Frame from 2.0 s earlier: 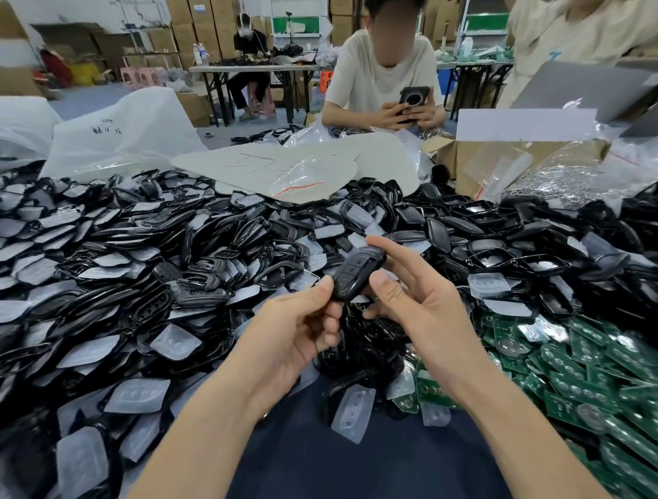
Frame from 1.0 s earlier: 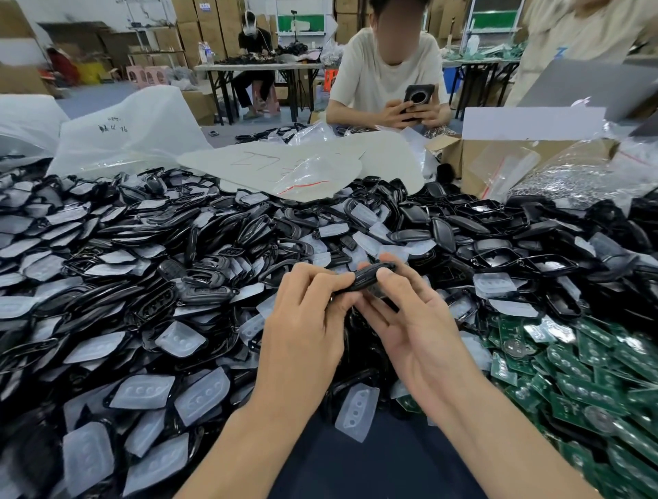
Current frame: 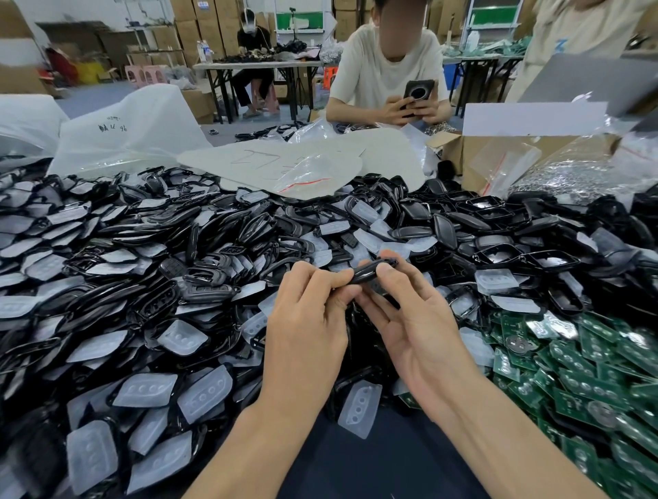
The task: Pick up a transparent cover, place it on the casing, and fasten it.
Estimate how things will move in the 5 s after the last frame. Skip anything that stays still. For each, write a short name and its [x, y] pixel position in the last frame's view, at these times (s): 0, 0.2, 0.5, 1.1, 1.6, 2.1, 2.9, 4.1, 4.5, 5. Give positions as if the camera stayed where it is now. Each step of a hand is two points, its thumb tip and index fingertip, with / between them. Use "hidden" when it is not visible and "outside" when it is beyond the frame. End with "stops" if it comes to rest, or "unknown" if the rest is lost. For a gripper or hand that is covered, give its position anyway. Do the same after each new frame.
assembled black key fob: [367, 272] [368, 269] [373, 267] [371, 273] [360, 277] [365, 284] [364, 285] [351, 274] [354, 279] [361, 283]
left hand: [349, 281]/[347, 277] [363, 283]/[354, 266] [360, 284]/[363, 266] [367, 286]/[368, 273] [355, 286]/[361, 272] [374, 297]/[367, 261] [359, 296]/[362, 269] [343, 274]/[344, 257] [343, 279]/[348, 264] [348, 285]/[362, 272]
right hand: [381, 270]/[375, 254] [388, 263]/[382, 249] [389, 265]/[379, 244] [377, 280]/[365, 256] [386, 262]/[354, 256] [376, 267]/[351, 256] [370, 277]/[348, 258] [363, 278]/[354, 258] [366, 281]/[355, 264] [362, 277]/[352, 268]

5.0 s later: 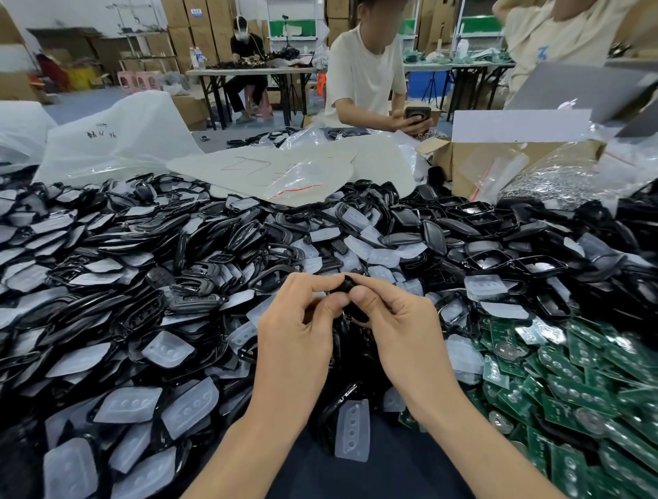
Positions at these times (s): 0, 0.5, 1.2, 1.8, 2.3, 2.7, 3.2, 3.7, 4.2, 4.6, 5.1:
assembled black key fob: [349, 291] [348, 294] [358, 280] [344, 282] [348, 288] [353, 286] [350, 291] [347, 290] [358, 286] [359, 285] [352, 280]
left hand: [336, 294]/[349, 280] [337, 295]/[348, 285] [356, 295]/[359, 274] [337, 296]/[346, 284] [356, 297]/[355, 266] [339, 296]/[352, 268] [351, 299]/[357, 261] [339, 300]/[352, 272] [359, 296]/[354, 268] [355, 294]/[354, 270] [343, 289]/[352, 264]
right hand: [350, 285]/[339, 277] [352, 283]/[339, 277] [374, 272]/[343, 264] [365, 273]/[331, 261] [355, 277]/[330, 260] [357, 284]/[335, 260] [351, 285]/[341, 257] [350, 287]/[342, 255] [367, 273]/[345, 258] stops

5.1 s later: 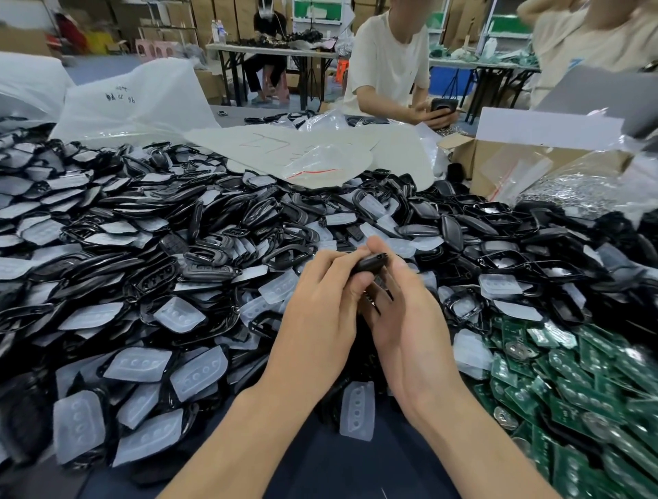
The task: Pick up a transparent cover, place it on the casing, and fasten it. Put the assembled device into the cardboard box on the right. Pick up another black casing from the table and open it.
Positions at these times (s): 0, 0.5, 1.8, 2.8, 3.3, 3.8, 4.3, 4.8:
assembled black key fob: [370, 263] [503, 300] hidden hidden hidden hidden hidden hidden
left hand: [361, 271]/[371, 248] [492, 308]/[537, 291] unknown
right hand: [388, 258]/[364, 238] [514, 325]/[499, 299] unknown

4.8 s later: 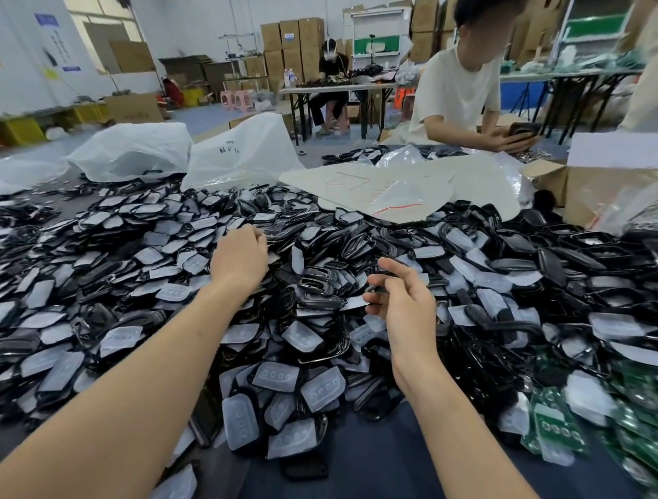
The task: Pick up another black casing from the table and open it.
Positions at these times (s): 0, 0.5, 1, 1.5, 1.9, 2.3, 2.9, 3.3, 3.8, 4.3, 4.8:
black casing with transparent cover: hidden hidden hidden [453, 301] [502, 317] [499, 317] [500, 320] [499, 319] [496, 318] [494, 322] [492, 330]
left hand: [258, 232]/[258, 236] [275, 247]/[279, 241] [277, 237]/[274, 235] [417, 306]/[427, 302] [504, 316]/[505, 301] [486, 308]/[508, 297] [479, 314]/[515, 299] [478, 308]/[508, 300] [475, 308]/[511, 300] [478, 311]/[508, 309] [477, 321]/[495, 311]
right hand: [390, 282]/[376, 261] [389, 282]/[374, 263] [391, 283]/[376, 265] [465, 297]/[451, 304] [508, 314]/[494, 310] [508, 312]/[495, 300] [510, 315]/[496, 303] [507, 316]/[494, 304] [506, 314]/[492, 303] [495, 313]/[489, 309] [499, 322]/[490, 316]

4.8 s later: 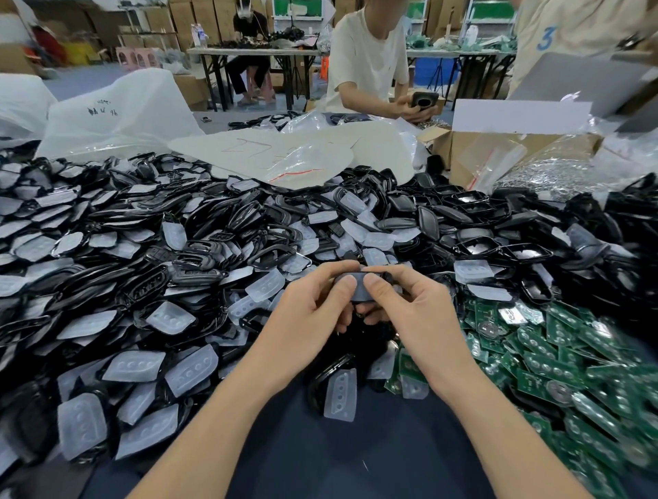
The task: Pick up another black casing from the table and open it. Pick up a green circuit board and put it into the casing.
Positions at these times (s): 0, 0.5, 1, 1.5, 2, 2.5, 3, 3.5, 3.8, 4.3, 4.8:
black casing with transparent cover: [361, 286] [355, 296] [355, 291] [331, 307] [287, 419] stops
green circuit board: [416, 367] [416, 367] [416, 367] [416, 367] [416, 367] [428, 371] [399, 291] [341, 242] [319, 234] [320, 233] [348, 249]
black casing half shell: hidden hidden hidden hidden hidden hidden hidden hidden hidden [429, 220] [371, 258]
left hand: [348, 279]/[364, 267] [343, 294]/[364, 272] [342, 272]/[367, 272] [313, 297]/[328, 295] [270, 371]/[277, 364] [435, 372]/[425, 333] [397, 283]/[393, 299] [335, 239]/[340, 225] [317, 237]/[319, 210] [309, 241]/[327, 215] [346, 250]/[359, 243]
right hand: [367, 277]/[359, 272] [363, 287]/[360, 284] [358, 280]/[357, 285] [364, 271]/[358, 253] [475, 274]/[470, 250] [540, 269]/[536, 242] [484, 245]/[473, 227] [442, 242]/[437, 223] [435, 214]/[437, 196] [427, 219]/[424, 219] [367, 257]/[360, 249]

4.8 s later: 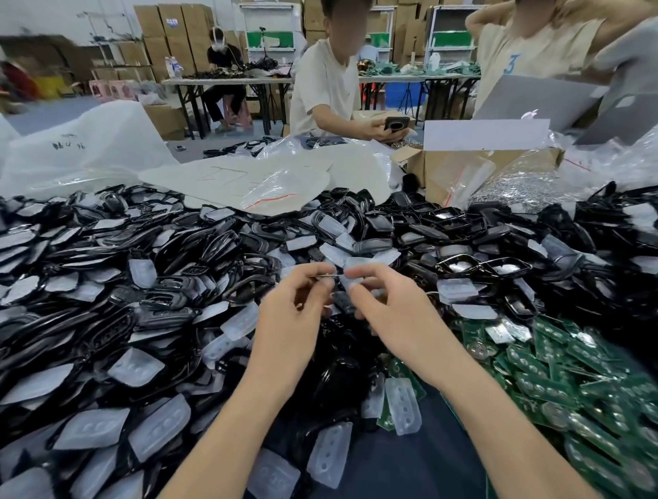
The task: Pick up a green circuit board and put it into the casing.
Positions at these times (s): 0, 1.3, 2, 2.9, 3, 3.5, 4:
green circuit board: [328, 277] [312, 264] [337, 279] [334, 283] stops
black casing half shell: [353, 285] [350, 288] [346, 270] [340, 275] stops
left hand: [326, 278]/[338, 270] [307, 266]/[316, 255] [325, 274]/[320, 270] [322, 277]/[317, 273] [324, 277]/[317, 274] stops
right hand: [348, 284]/[341, 276] [370, 284]/[365, 274] [357, 284]/[360, 269] [347, 291]/[352, 277] stops

